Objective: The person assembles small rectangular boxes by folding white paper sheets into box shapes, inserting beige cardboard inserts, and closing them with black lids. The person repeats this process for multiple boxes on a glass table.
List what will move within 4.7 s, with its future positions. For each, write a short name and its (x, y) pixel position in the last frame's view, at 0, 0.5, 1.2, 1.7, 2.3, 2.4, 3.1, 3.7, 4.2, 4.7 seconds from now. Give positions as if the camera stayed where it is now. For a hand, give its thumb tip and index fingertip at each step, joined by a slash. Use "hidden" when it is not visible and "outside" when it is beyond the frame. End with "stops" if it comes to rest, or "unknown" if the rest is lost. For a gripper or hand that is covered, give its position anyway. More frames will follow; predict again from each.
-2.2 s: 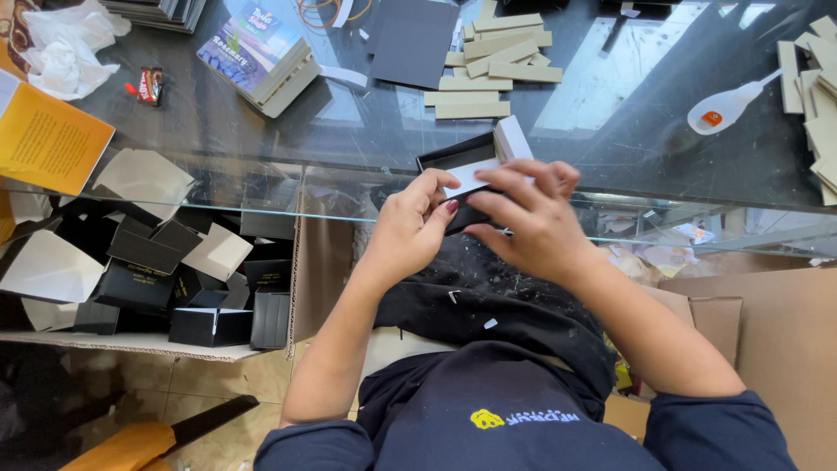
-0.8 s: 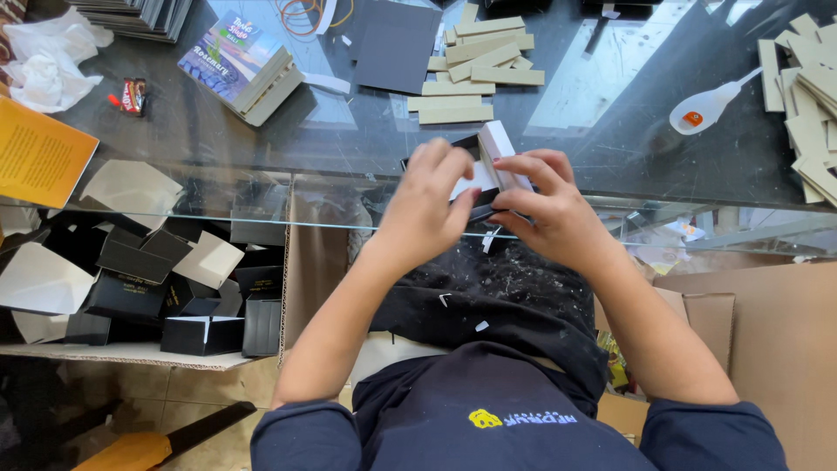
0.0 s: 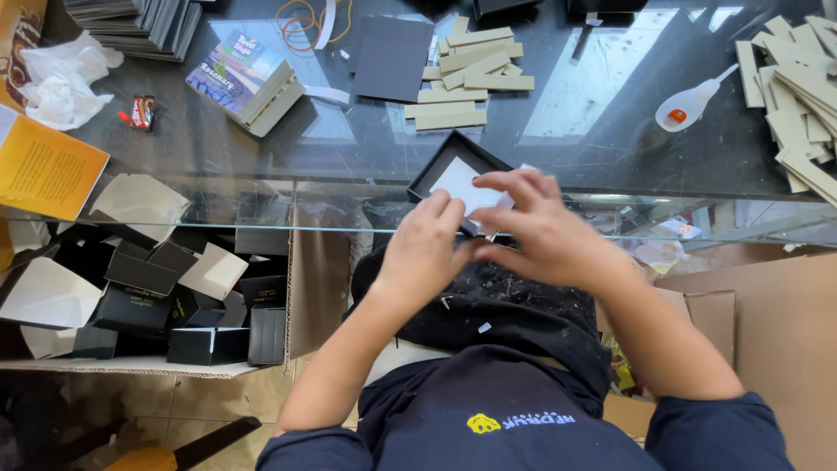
black box tray with white base: (464, 183) (463, 184) (457, 183) (463, 179) (479, 186) (483, 184) (484, 190) stops
white glue bottle with orange label: (685, 107) (685, 107) (685, 107) (685, 107) (685, 107) (685, 107) (536, 160) (529, 157) (547, 181) (682, 105)
left hand: (474, 246)/(457, 222) (460, 231)/(440, 232) (446, 212)/(446, 194) (448, 231)/(452, 226) (496, 249)/(446, 215) (497, 239)/(447, 205) (484, 250)/(446, 203) stops
right hand: (470, 252)/(475, 222) (488, 217)/(507, 204) (491, 197)/(495, 193) (493, 211)/(489, 215) (576, 180)/(591, 154) (677, 123)/(736, 94) (550, 156)/(526, 152) (537, 150)/(520, 153) (568, 176)/(542, 178) (662, 120)/(675, 103)

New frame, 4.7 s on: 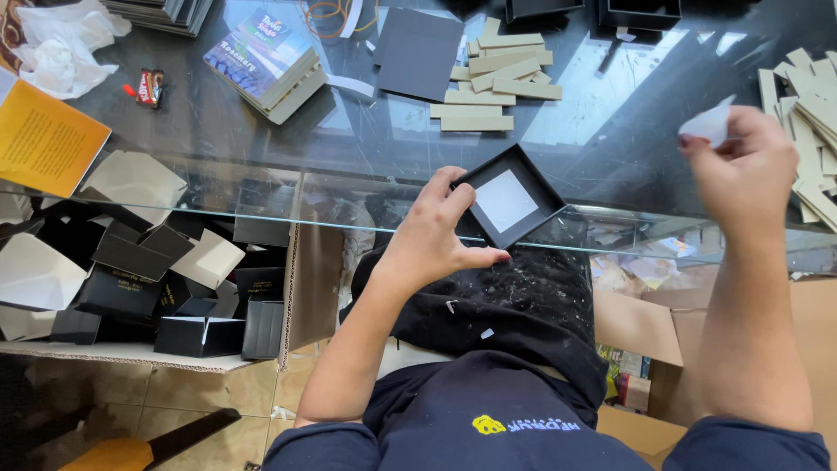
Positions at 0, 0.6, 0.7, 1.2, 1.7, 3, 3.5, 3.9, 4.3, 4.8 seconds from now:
black box tray with white base: (507, 198) (509, 197) (508, 197) (507, 199) (512, 198) (509, 198) (509, 209) (503, 208) (512, 188) (529, 191)
black square card: (420, 55) (420, 55) (420, 55) (518, 110) (519, 186) (510, 200) (510, 213) (504, 212) (509, 208) (516, 202)
left hand: (503, 257)/(467, 210) (504, 257)/(471, 201) (504, 257)/(471, 199) (504, 256)/(470, 200) (499, 260)/(470, 185) (500, 259)/(473, 188) (475, 210)/(478, 187) (475, 203)/(474, 188) (488, 199)/(491, 183) (505, 184)/(503, 167)
right hand: (685, 139)/(700, 124) (466, 85)/(469, 53) (421, 83)/outside (562, 96)/(565, 87) (563, 177)/(558, 159) (542, 193)/(540, 183) (532, 194)/(531, 188) (534, 213)/(531, 204) (524, 189)/(524, 191) (547, 199)/(545, 194)

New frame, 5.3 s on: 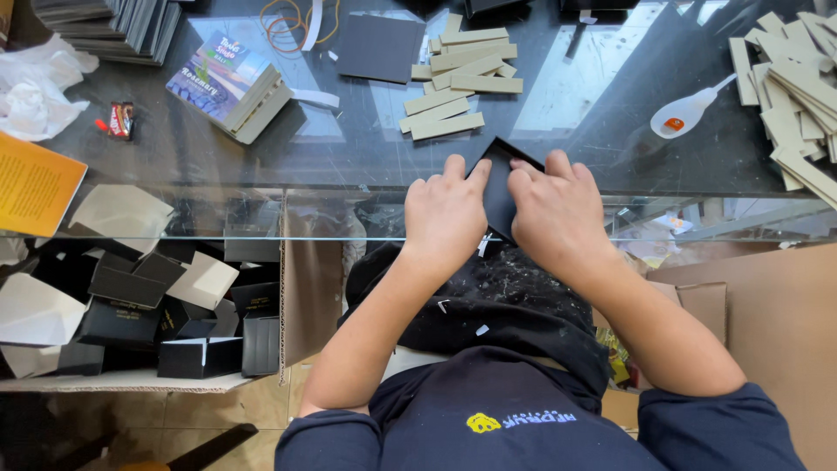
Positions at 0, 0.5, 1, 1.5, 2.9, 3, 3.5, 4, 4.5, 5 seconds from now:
black box tray with white base: (504, 190) (511, 191) (508, 181) (494, 180) (541, 23) (544, 15) (570, 39) (568, 39) outside outside
black square card: (501, 194) (503, 182) (505, 170) hidden hidden hidden hidden (568, 42) stops
black and white folded paper box blank: (251, 233) (251, 233) (251, 233) (251, 233) (251, 233) (251, 233) (229, 289) (434, 177) (441, 177) (452, 185)
left hand: (470, 189)/(484, 166) (491, 213)/(480, 181) (485, 200)/(474, 172) (481, 188)/(486, 183) (209, 266)/(192, 269) (238, 246)/(204, 258) (204, 297)/(182, 289) (409, 185)/(381, 153) (420, 188)/(393, 155) (412, 179)/(406, 150)
right hand: (527, 197)/(524, 197) (519, 205)/(518, 198) (500, 205)/(516, 204) (502, 173)/(495, 159) unknown

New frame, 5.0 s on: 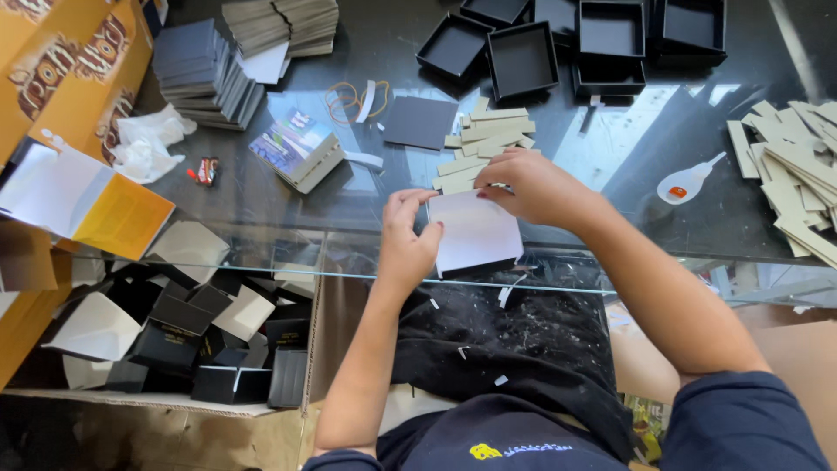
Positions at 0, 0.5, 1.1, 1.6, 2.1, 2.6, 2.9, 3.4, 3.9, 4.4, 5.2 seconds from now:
black and white folded paper box blank: (475, 232) (475, 248) (503, 247) (502, 257) (495, 236) (497, 266) (491, 243) (484, 267) (482, 275) stops
left hand: (439, 222)/(435, 198) (441, 217)/(439, 210) (449, 230)/(434, 214) (458, 234)/(451, 226) (462, 235)/(437, 220) (461, 234)/(452, 228) (442, 236)/(433, 241) (457, 233)/(456, 219) (451, 236)/(447, 236) (448, 246)/(447, 226) (446, 242)/(443, 251)
right hand: (482, 194)/(475, 190) (480, 201)/(477, 197) (489, 199)/(485, 199) (483, 221)/(486, 212) (509, 195)/(505, 202) (493, 221)/(489, 219) (496, 216)/(483, 180) (494, 211)/(490, 211) (485, 235)/(483, 229) (479, 242)/(473, 225) (495, 234)/(493, 240)

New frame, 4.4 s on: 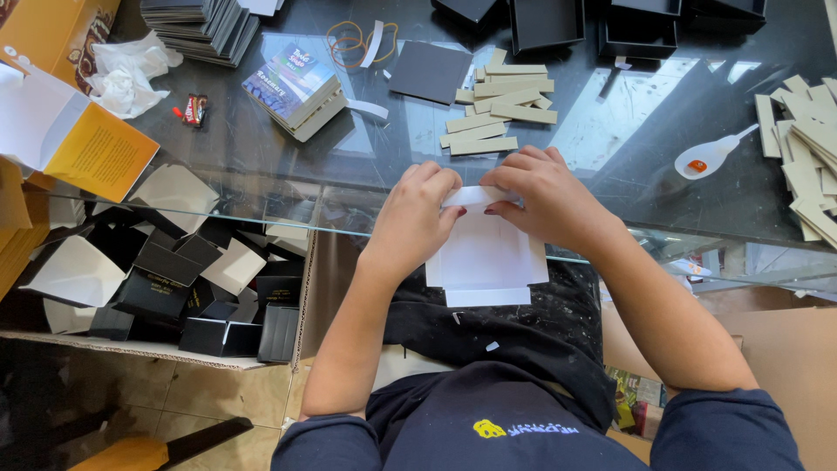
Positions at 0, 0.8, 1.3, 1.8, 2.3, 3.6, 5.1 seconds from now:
black and white folded paper box blank: (487, 246) (488, 248) (489, 249) (480, 219) (456, 214) stops
beige square cardboard with printed back: (289, 82) (289, 82) (289, 82) (289, 82) (289, 82) (289, 82) (299, 67)
left hand: (456, 210)/(457, 189) (455, 205)/(451, 215) (454, 208)/(443, 214) (437, 170)/(428, 169) (319, 103)/(297, 84) (300, 92)/(291, 84) (278, 84)/(283, 65)
right hand: (490, 208)/(484, 189) (506, 200)/(503, 207) (489, 197)/(488, 201) (496, 178)/(493, 175) (506, 149)/(497, 134) (502, 160)/(496, 159) (502, 161)/(495, 162)

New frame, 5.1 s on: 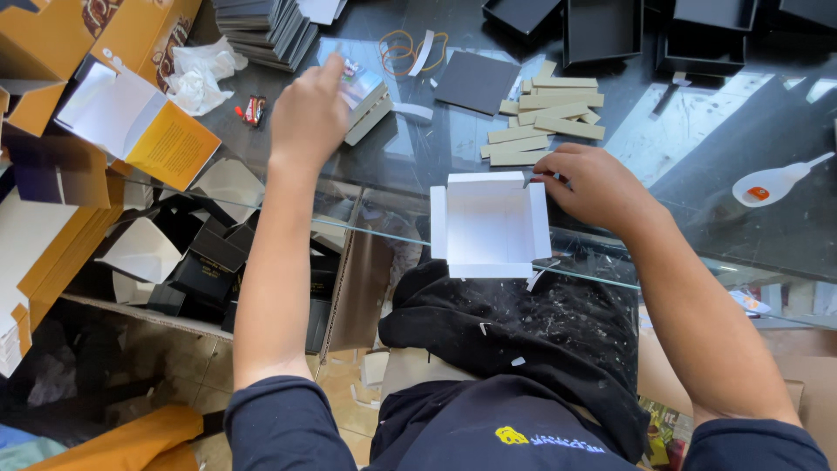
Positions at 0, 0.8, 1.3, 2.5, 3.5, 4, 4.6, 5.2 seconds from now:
black and white folded paper box blank: (490, 225) (490, 225) (490, 225) (490, 225) (508, 217) (505, 216) (510, 205) (509, 201)
beige square cardboard with printed back: (351, 76) (405, 117) (505, 177) (506, 209) stops
beige cardboard strip: hidden hidden hidden hidden (501, 228) (501, 253) hidden hidden
left hand: (330, 91)/(336, 73) (400, 153)/(400, 150) (429, 199)/(414, 184) (446, 243)/(430, 213) (475, 268)/(486, 200) (479, 264)/(494, 248) (475, 262)/(490, 255) (482, 252)/(482, 246)
right hand: (542, 175)/(535, 175) (542, 151)/(533, 143) (556, 189)/(546, 145) (808, 246)/(812, 229) (542, 224)/(527, 230) (527, 248)/(526, 256) (541, 264)/(539, 253) outside

